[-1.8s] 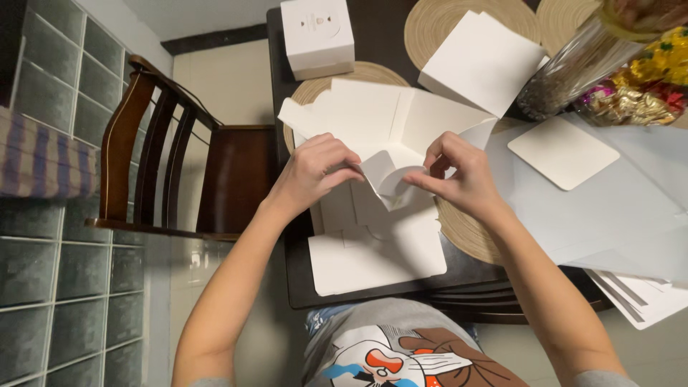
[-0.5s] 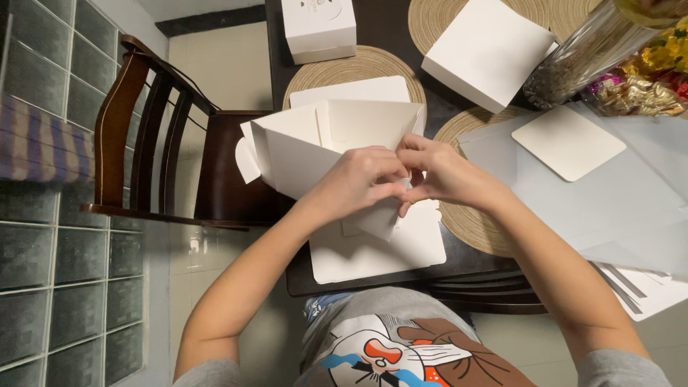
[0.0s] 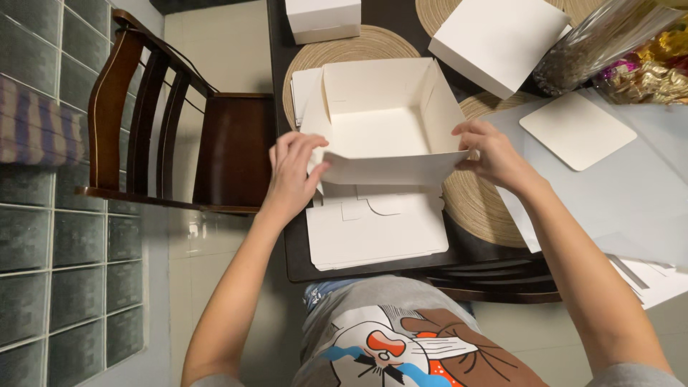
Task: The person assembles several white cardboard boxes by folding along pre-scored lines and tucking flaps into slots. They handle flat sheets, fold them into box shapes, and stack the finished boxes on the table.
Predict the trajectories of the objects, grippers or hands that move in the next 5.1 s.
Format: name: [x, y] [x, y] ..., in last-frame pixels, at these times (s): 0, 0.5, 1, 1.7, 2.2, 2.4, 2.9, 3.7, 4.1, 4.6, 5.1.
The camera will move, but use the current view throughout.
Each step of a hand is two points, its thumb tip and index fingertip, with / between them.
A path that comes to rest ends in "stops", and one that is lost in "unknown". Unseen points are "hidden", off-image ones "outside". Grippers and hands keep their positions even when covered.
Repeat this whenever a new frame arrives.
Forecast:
white cardboard box base: [382, 124] [395, 120] [393, 118] [388, 120] [375, 121] [380, 119] [382, 118] [387, 112] [389, 115] [384, 183] [384, 183]
white cardboard box lid: [498, 38] [498, 38] [498, 38] [498, 38] [498, 38] [498, 38] [498, 38] [496, 37] [511, 30] [400, 103] [392, 125]
left hand: [329, 166]/[325, 148] [361, 181]/[350, 174] [357, 182]/[344, 170] [365, 160]/[354, 156] [355, 189]/[316, 165] [361, 193]/[342, 187] [355, 183]/[348, 184] [344, 139]/[329, 120] [342, 135]/[333, 118] [349, 141]/[332, 133] [322, 150]/[319, 139]
right hand: [457, 168]/[464, 155] [370, 179]/[388, 177] [408, 159]/[416, 160] [410, 159]/[413, 157] [398, 184]/[420, 136] [419, 174]/[449, 129] [421, 158]/[438, 152] [512, 90]/[513, 98] [528, 86]/[514, 91] [466, 135]/[454, 134] [443, 177]/[447, 167]

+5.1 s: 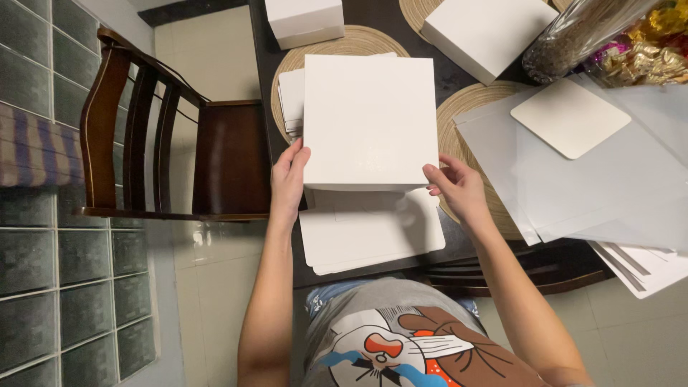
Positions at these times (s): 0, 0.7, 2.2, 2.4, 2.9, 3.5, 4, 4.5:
white cardboard box base: [368, 187] [362, 197] [373, 204] [372, 200] [403, 61] outside outside outside
white cardboard box lid: [370, 120] [364, 132] [372, 141] [370, 137] outside outside outside outside
left hand: [305, 149]/[303, 139] [320, 97]/[302, 88] [327, 155]/[310, 135] [319, 180]/[311, 181] [344, 45]/[340, 42] outside [342, 156]/[329, 140] [343, 128]/[333, 111]
right hand: [427, 169]/[432, 159] [402, 99]/[426, 58] [429, 142]/[424, 140] [425, 139]/[416, 145] [504, 34]/[477, 32] [429, 117]/[426, 109] [408, 143]/[408, 131] [417, 22]/outside

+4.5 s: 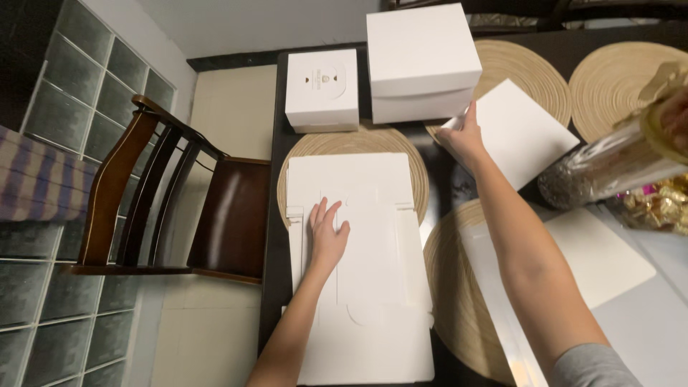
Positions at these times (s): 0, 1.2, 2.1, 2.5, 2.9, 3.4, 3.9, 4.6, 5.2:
white cardboard box base: [421, 104] hidden hidden hidden hidden hidden hidden [393, 111] [393, 111]
white cardboard box lid: [421, 48] hidden hidden hidden hidden hidden hidden hidden [398, 79]
flat white die-cut cardboard sheet: [363, 258] [357, 239] [373, 238] [377, 243] [361, 241] [356, 242] [356, 239] [356, 243] [358, 246]
left hand: [346, 225]/[339, 206] [361, 283]/[332, 245] [356, 309]/[336, 268] [338, 295]/[329, 268] [255, 299]/[275, 269] [269, 312]/[270, 283] [269, 274]/[268, 269] [291, 237]/[299, 189] [292, 236]/[285, 194]
right hand: [438, 132]/[475, 100] [359, 322]/[382, 274] [439, 320]/[431, 285] [441, 320]/[430, 292] [440, 319]/[429, 294] [440, 295]/[433, 282] [433, 280]/[435, 254] [429, 224]/[429, 210] [428, 215]/[430, 192]

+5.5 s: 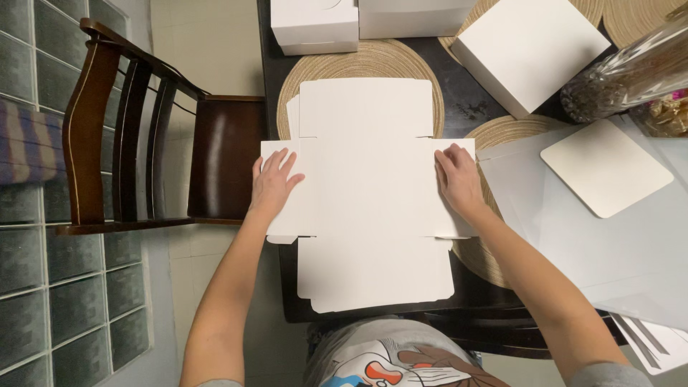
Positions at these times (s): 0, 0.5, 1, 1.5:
flat white die-cut cardboard sheet: [371, 188] [365, 199] [365, 202] [363, 211]
left hand: [303, 177]/[292, 154] [325, 150]/[287, 130] [324, 153]/[291, 125] [322, 149]/[317, 114]
right hand: [438, 167]/[438, 157] [401, 148]/[432, 121] [393, 148]/[394, 128] [381, 164]/[396, 142]

